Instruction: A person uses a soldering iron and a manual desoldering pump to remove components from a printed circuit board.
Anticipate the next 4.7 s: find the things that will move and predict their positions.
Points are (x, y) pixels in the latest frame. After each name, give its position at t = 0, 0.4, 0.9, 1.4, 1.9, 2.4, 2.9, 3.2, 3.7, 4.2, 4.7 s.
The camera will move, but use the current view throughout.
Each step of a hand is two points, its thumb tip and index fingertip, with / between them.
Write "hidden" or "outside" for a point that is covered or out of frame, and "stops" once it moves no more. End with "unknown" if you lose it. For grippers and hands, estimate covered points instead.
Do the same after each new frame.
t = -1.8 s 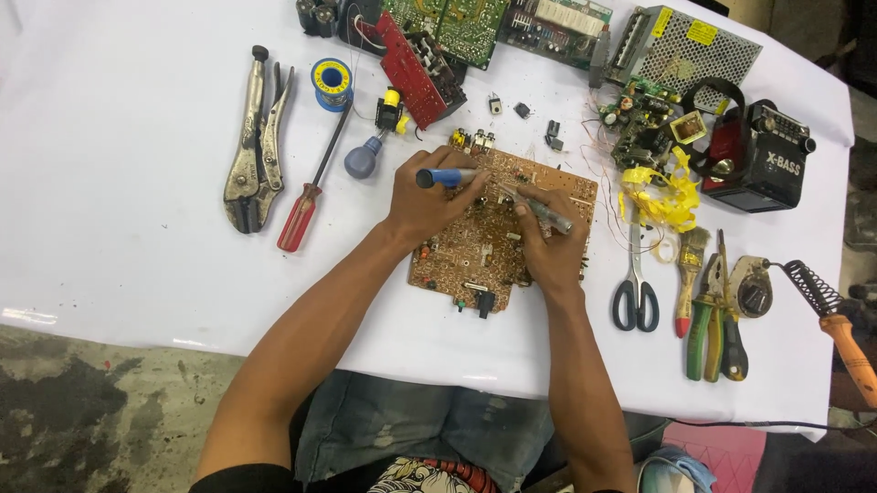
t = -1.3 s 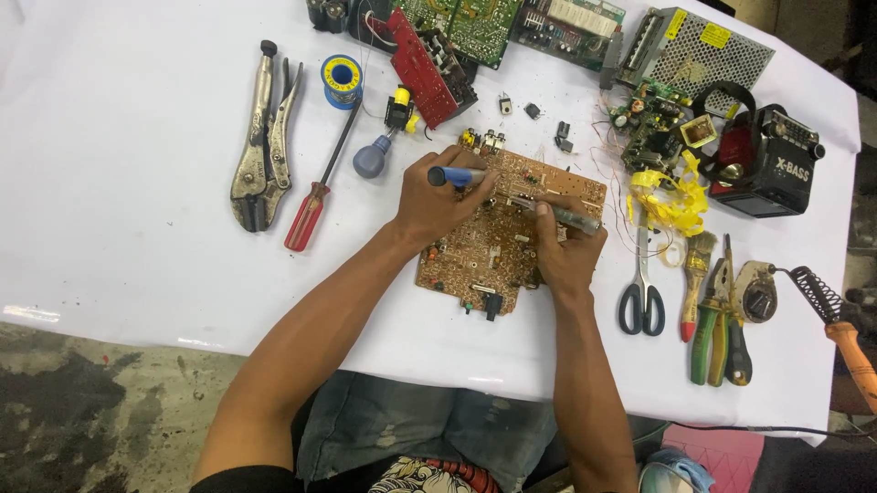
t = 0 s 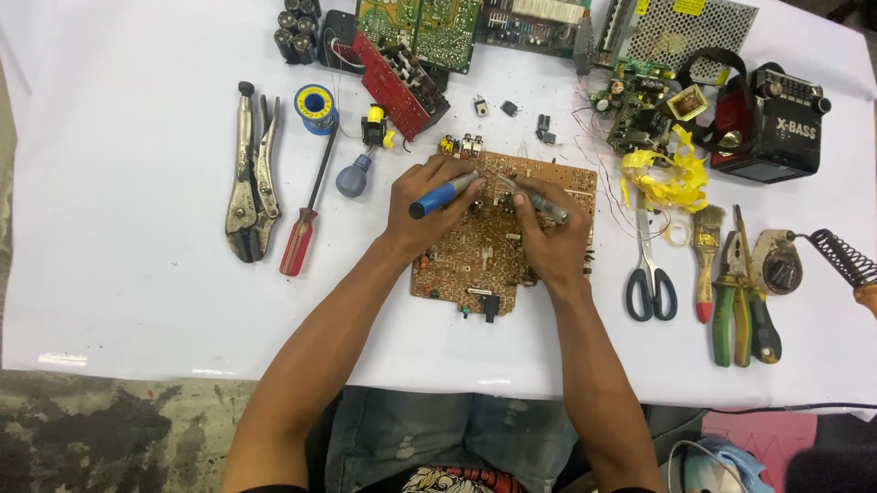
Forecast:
left hand: (481, 179)/(475, 170) (484, 183)/(475, 172) (484, 185)/(477, 176) (484, 180)/(477, 175) (481, 178)/(467, 172) (480, 182)/(465, 187) (486, 188)/(471, 192) (489, 193)/(476, 195) (489, 187)/(480, 184) (488, 181)/(484, 173) (494, 183)/(486, 178)
right hand: (519, 192)/(517, 179) (521, 198)/(516, 188) (523, 195)/(518, 187) (525, 199)/(518, 196) (515, 202)/(509, 196) (516, 203)/(511, 204) (527, 203)/(519, 205) (524, 200)/(518, 199) (531, 193)/(527, 187) stops

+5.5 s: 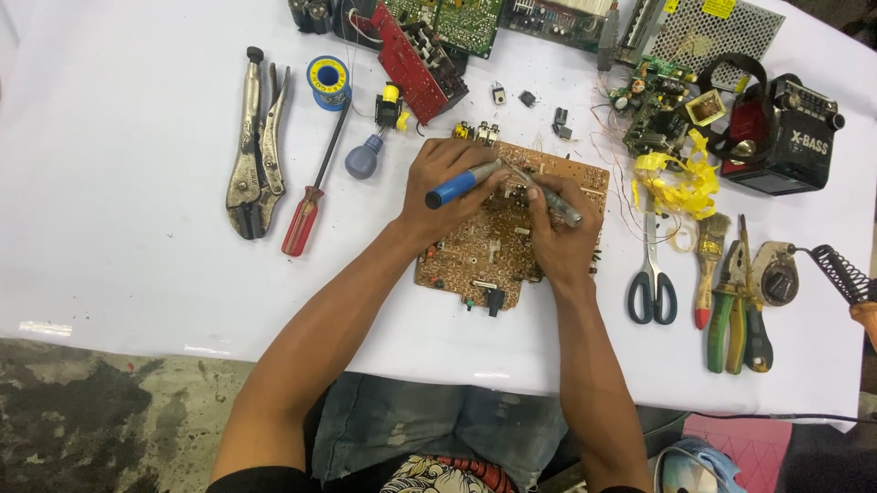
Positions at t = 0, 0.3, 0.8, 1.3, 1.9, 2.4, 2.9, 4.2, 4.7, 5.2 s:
gray translucent-handled pen tool: (550, 196) (556, 202) (563, 199) (561, 200) (558, 207) (560, 205) (569, 206) (559, 199) stops

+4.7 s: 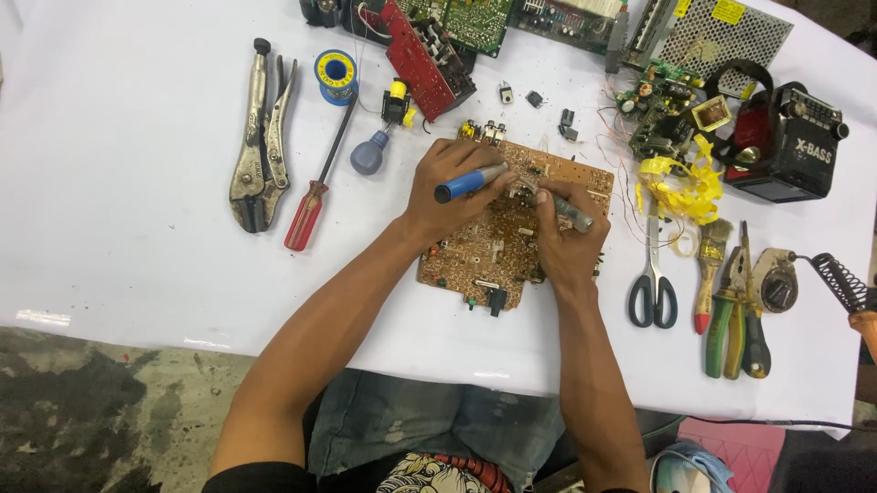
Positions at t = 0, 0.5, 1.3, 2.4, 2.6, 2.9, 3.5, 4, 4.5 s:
blue-handled metal pen tool: (471, 181) (470, 175) (469, 169) (466, 171) (466, 173) (468, 173) (463, 163) stops
left hand: (512, 172)/(504, 166) (509, 165)/(496, 162) (505, 159)/(489, 162) (506, 164)/(498, 156) (507, 162)/(496, 159) (507, 166)/(499, 162) (503, 173)/(485, 181) stops
right hand: (545, 188)/(541, 183) (543, 189)/(540, 179) (529, 189)/(530, 178) (536, 185)/(534, 179) (537, 186)/(535, 179) (541, 188)/(538, 182) (533, 193)/(530, 188) (538, 194)/(532, 191) (544, 200)/(536, 203)

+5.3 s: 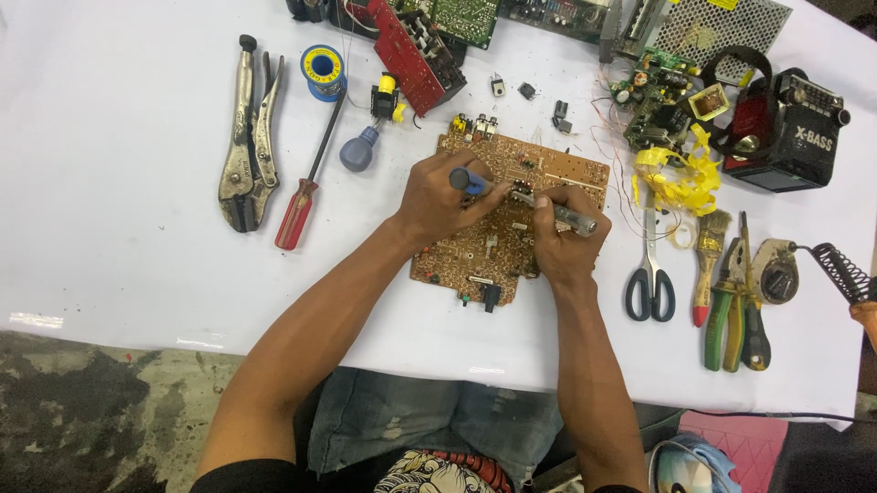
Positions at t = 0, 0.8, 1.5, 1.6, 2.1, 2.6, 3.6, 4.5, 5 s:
gray translucent-handled pen tool: (558, 211) (561, 208) (559, 201) (563, 202) (573, 196) (568, 191) (556, 207) (558, 211) (561, 213)
left hand: (510, 185)/(486, 185) (507, 180)/(488, 181) (512, 184)/(497, 180) (511, 181)/(493, 181) (512, 182)/(497, 179) (510, 181)/(497, 174) (507, 170)/(493, 165) (510, 179)/(490, 179) (509, 179)/(491, 174)
right hand: (544, 193)/(539, 197) (543, 194)/(536, 196) (543, 185)/(535, 185) (544, 184)/(539, 187) (559, 177)/(552, 179) (555, 173)/(549, 171) (539, 188)/(532, 192) (542, 191)/(536, 197) (544, 195)/(538, 201)

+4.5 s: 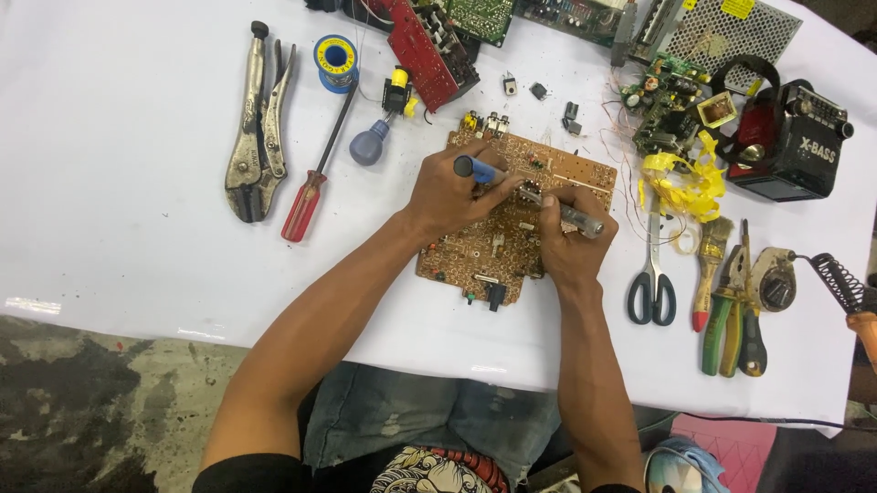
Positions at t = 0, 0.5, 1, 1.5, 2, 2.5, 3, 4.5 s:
blue-handled metal pen tool: (481, 170) (482, 176) (482, 179) (484, 172) (487, 179) (481, 188) (470, 179) (475, 167)
left hand: (521, 178)/(500, 178) (521, 179)/(502, 173) (520, 176)/(503, 172) (517, 183)/(493, 187) (517, 183)/(492, 190) (518, 183)/(492, 190) (512, 171)/(495, 173) (509, 162)/(496, 160)
right hand: (552, 192)/(545, 197) (554, 196)/(547, 202) (547, 196)/(541, 201) (551, 198)/(544, 202) (546, 193)/(536, 195) (546, 197)/(537, 202) (546, 191)/(538, 188) (542, 182)/(541, 175)

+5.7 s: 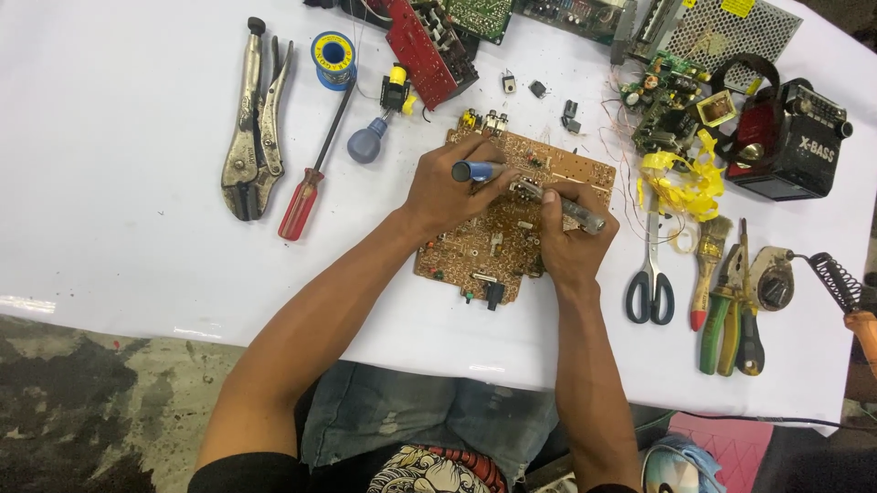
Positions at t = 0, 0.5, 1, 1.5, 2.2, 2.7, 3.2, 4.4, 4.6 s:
gray translucent-handled pen tool: (567, 205) (570, 195) (579, 196) (577, 197) (583, 199) (574, 203) (567, 206) (570, 198) (584, 199)
right hand: (550, 188)/(544, 186) (553, 178)/(548, 174) (564, 177)/(558, 176) (562, 178)/(556, 178) (567, 177)/(562, 178) (553, 185)/(548, 186) (546, 186)/(538, 189) (557, 179)/(551, 179) (572, 180)/(564, 182)

